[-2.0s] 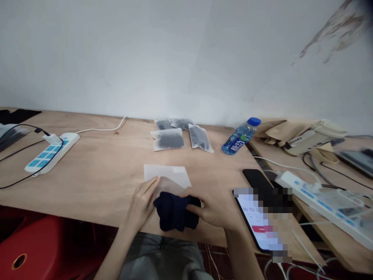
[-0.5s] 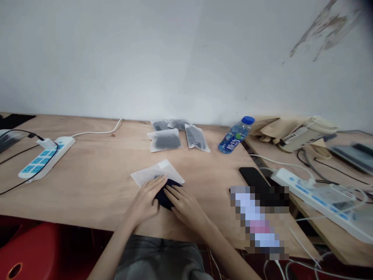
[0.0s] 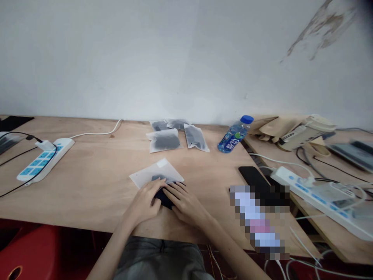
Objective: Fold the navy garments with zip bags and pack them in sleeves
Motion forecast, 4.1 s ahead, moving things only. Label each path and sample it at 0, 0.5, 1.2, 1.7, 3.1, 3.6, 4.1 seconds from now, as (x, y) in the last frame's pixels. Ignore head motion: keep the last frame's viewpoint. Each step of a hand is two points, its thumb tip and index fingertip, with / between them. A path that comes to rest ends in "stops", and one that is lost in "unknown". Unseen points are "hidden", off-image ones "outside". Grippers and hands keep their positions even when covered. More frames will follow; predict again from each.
navy fabric garment: (164, 195) (171, 194) (166, 182) (161, 173) (169, 183) (169, 182) (168, 179)
frosted zip bag: (156, 176) (156, 177) (160, 173) (162, 174) (171, 184) (169, 181) (170, 180)
left hand: (155, 198)/(169, 183) (166, 184)/(172, 176) (168, 182)/(174, 171) (171, 187)/(178, 176) (158, 156)/(158, 159) (167, 183)/(171, 173) (165, 180)/(165, 168)
right hand: (175, 203)/(163, 189) (180, 191)/(181, 188) (178, 203)/(170, 190) (174, 195)/(166, 181) (203, 183)/(202, 183) (173, 184)/(167, 174) (172, 185)/(168, 175)

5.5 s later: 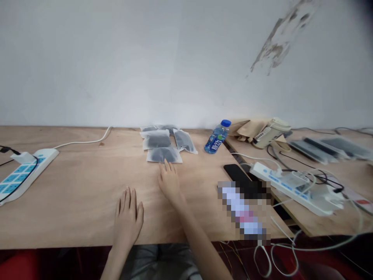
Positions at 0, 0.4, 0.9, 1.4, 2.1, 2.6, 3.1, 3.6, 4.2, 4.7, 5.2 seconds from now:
navy fabric garment: (184, 141) (184, 141) (184, 141) (184, 141) (184, 145) (151, 220) (155, 223) (167, 188) (163, 188) (161, 198) (163, 192)
frosted zip bag: (185, 142) (185, 142) (185, 142) (185, 139) (184, 144) (153, 219) (152, 220) (167, 185) (159, 189) (151, 196) (142, 189)
left hand: (139, 205)/(134, 189) (140, 205)/(134, 188) (157, 203)/(156, 185) (157, 203)/(156, 185) (152, 200)/(153, 188) (127, 192)/(129, 192) (164, 181)/(166, 185) (139, 179)/(141, 180) (143, 194)/(148, 188) (135, 180)/(140, 189) (131, 182)/(132, 190)
right hand: (161, 174)/(160, 163) (169, 203)/(168, 187) (170, 203)/(168, 188) (181, 158)/(183, 153) (187, 149)/(185, 147) (198, 210)/(196, 208) (166, 182)/(166, 188) (196, 175)/(195, 175) (173, 194)/(163, 183) (176, 191)/(162, 188) (181, 186)/(169, 182)

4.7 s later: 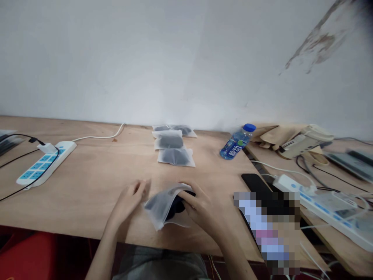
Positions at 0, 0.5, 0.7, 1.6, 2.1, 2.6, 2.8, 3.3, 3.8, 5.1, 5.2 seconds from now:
navy fabric garment: (173, 203) (175, 197) (177, 199) (176, 196) (168, 186) (159, 192) (165, 192) (172, 199) (182, 209) (177, 206) (177, 206)
frosted zip bag: (166, 206) (155, 193) (131, 191) (112, 190) stops
left hand: (147, 181)/(151, 190) (142, 182)/(143, 190) (117, 182)/(116, 187) (184, 213)/(186, 204) (145, 176)/(141, 171) (139, 185)/(133, 174) (140, 182)/(141, 178) (136, 205)/(139, 202) (119, 179)/(118, 178) (149, 181)/(149, 167) (152, 185)/(151, 172)
right hand: (189, 198)/(174, 193) (195, 194)/(183, 188) (199, 202)/(189, 190) (201, 212)/(195, 193) (213, 211)/(210, 202) (178, 201)/(183, 187) (187, 201)/(187, 189) (208, 214)/(203, 209) (254, 210)/(249, 205) unknown

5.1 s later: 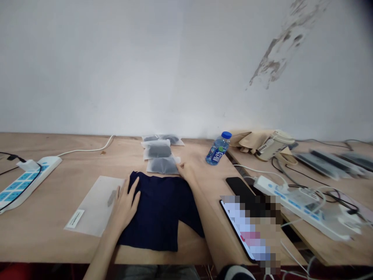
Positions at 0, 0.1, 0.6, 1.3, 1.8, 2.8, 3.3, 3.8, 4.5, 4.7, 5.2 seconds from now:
navy fabric garment: (162, 166) (162, 165) (158, 177) (157, 203) (169, 192) (159, 210) (165, 204) (163, 208) (153, 211) (154, 211) (158, 213)
frosted zip bag: (163, 166) (163, 165) (160, 176) (156, 203) (168, 190) (154, 210) (143, 205) (118, 207) (83, 210) stops
left hand: (137, 192)/(137, 178) (140, 196)/(139, 182) (137, 201)/(132, 190) (169, 174)/(169, 177) (139, 184)/(140, 188) (126, 196)/(132, 195) (129, 195)/(125, 206) unknown

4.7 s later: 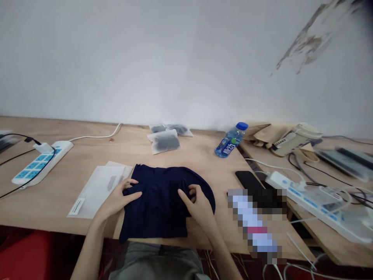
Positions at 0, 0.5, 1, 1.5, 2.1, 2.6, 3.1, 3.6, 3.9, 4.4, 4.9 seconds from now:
navy fabric garment: (163, 198) (167, 200) (165, 204) (167, 198) (163, 195) (160, 196) (159, 193) (165, 191) (167, 191) (168, 203) (166, 201)
left hand: (139, 193)/(138, 183) (125, 187)/(123, 177) (126, 211)/(131, 204) (136, 159)/(135, 159) (128, 200)/(124, 199) (138, 167)/(136, 169) (131, 162)/(129, 161) (126, 214)/(131, 210) (125, 205)/(130, 201) (112, 224)/(121, 224) (153, 186)/(153, 172)
right hand: (183, 191)/(187, 189) (210, 198)/(211, 185) (210, 213)/(203, 206) (205, 172)/(204, 174) (173, 188)/(164, 180) (172, 167)/(170, 167) (176, 167)/(178, 161) (209, 217)/(203, 207) (210, 215)/(206, 213) (221, 227)/(217, 226) (187, 196)/(187, 183)

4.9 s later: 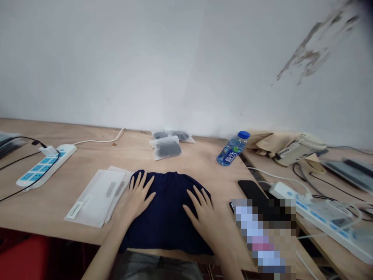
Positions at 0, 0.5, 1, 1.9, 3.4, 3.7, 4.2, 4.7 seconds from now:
frosted zip bag: (166, 147) (166, 147) (165, 148) (155, 203) (166, 213) (164, 219) (160, 233) (116, 197)
black fabric garment: (168, 149) (168, 149) (167, 149) (158, 206) (165, 210) (166, 217) (172, 216) (175, 202)
left hand: (153, 193)/(154, 178) (155, 156)/(154, 157) (156, 143)/(156, 144) (131, 206)/(134, 199) (145, 209)/(150, 207) (148, 202)/(147, 210) (162, 195)/(155, 208) (109, 179)/(107, 184)
right hand: (188, 205)/(188, 192) (186, 203)/(187, 190) (186, 203)/(187, 190) (183, 181)/(180, 182) (181, 212)/(172, 203) (185, 213)/(172, 208) (186, 205)/(169, 205) (196, 200)/(186, 194)

